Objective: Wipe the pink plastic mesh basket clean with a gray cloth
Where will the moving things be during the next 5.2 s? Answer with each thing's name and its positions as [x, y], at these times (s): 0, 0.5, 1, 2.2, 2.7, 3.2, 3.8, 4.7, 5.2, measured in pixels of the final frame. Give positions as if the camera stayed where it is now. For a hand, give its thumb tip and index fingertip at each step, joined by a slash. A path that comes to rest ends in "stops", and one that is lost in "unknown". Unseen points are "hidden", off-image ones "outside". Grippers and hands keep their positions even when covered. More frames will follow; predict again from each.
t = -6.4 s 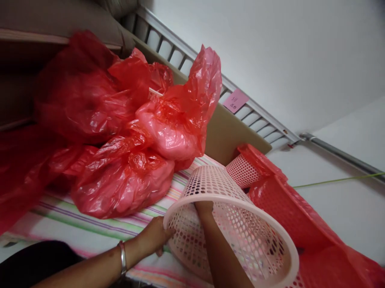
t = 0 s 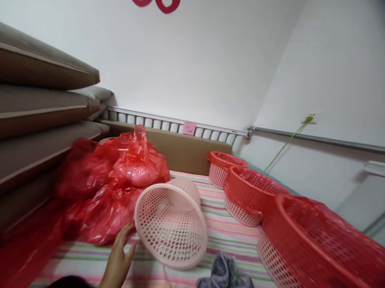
pink plastic mesh basket: [174, 220] [176, 222] [172, 234] hidden [179, 245] [177, 246] [170, 248] [177, 256] [172, 245]
gray cloth with purple trim: hidden hidden [174, 204] [191, 200] [204, 197] [222, 233] [196, 195] [207, 201] [217, 244]
left hand: [134, 238]/[132, 224] [158, 191]/[163, 182] [172, 201]/[174, 203] unknown

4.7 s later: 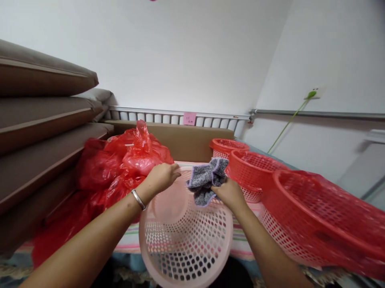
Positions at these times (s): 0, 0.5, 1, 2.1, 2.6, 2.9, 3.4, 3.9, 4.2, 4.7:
pink plastic mesh basket: [183, 224] [178, 217] [180, 219] [176, 196] [181, 202] [187, 203] [168, 212] [168, 233] [173, 241] [178, 246]
gray cloth with purple trim: [206, 180] [217, 214] [225, 251] hidden hidden hidden [236, 261] [187, 199] [194, 205] [209, 236]
left hand: [179, 173]/[175, 174] [167, 170]/[164, 174] [167, 172]/[162, 175] [162, 168]/[158, 172] [164, 180]/[163, 182] [170, 195]/[175, 194] [155, 190]/[165, 187] [171, 256]/[189, 243] [146, 226]/[154, 222] [203, 275]/[204, 248]
right hand: [212, 186]/[213, 180] [217, 215]/[216, 214] [223, 259]/[220, 256] unknown

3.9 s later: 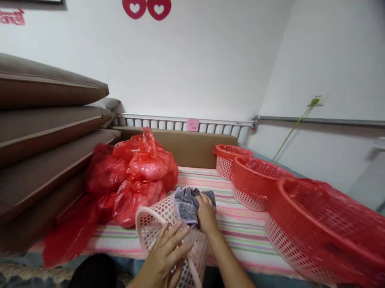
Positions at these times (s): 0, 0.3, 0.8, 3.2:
pink plastic mesh basket: [173, 236] [177, 244] [182, 248] [198, 254]
gray cloth with purple trim: [191, 205] [198, 211] [213, 242] [225, 224]
left hand: [175, 259]/[193, 246] [153, 228]/[160, 225] [206, 276]/[207, 251] outside/[218, 254]
right hand: [194, 202]/[194, 195] [203, 211]/[203, 202] [215, 235]/[215, 224] [234, 220]/[230, 210]

